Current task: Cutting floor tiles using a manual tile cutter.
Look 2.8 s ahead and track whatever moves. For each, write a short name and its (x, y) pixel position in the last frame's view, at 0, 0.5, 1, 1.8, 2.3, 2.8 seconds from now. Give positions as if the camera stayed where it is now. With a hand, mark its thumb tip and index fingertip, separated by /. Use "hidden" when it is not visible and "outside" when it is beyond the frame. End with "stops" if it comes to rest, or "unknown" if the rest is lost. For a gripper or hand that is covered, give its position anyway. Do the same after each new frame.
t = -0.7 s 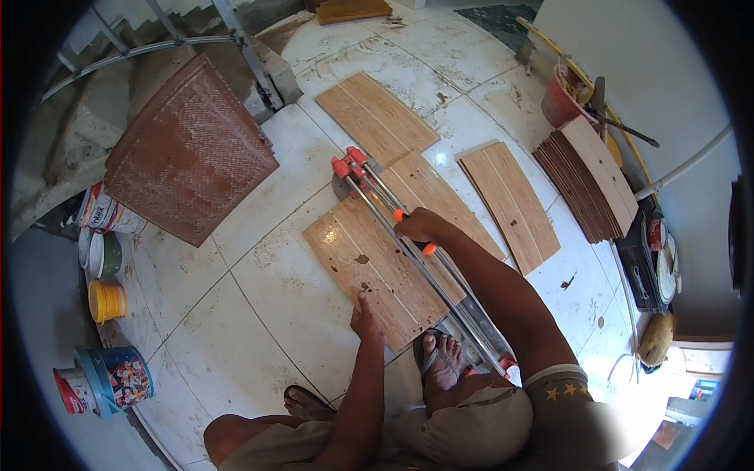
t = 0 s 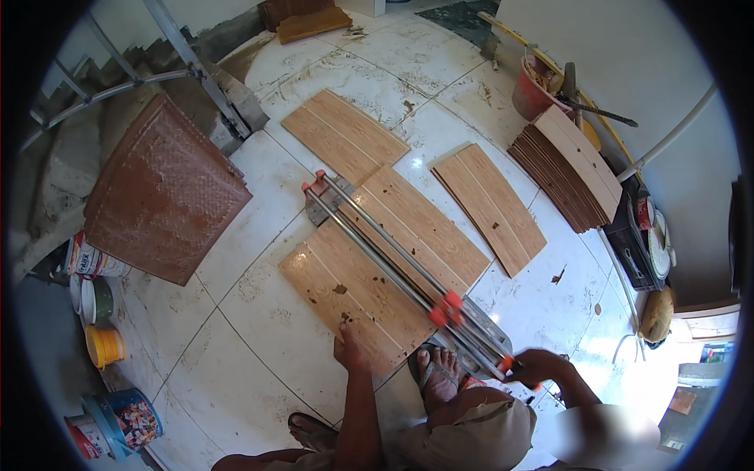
wood-look tile piece: (353, 297) (305, 323) (287, 282) (354, 157) (348, 145) (344, 141)
wood-look tile piece: (418, 231) (418, 231) (419, 228) (495, 208) (487, 212) (491, 207)
left hand: (341, 326)/(345, 322) (292, 354)/(299, 350) (266, 316)/(276, 307) (327, 159)/(327, 169) (330, 148)/(328, 161) (333, 150)/(319, 161)
right hand: (503, 381)/(516, 376) (473, 275)/(482, 271) (438, 213)/(444, 221) (522, 196)/(525, 210) (521, 200)/(525, 207) (388, 176)/(400, 170)

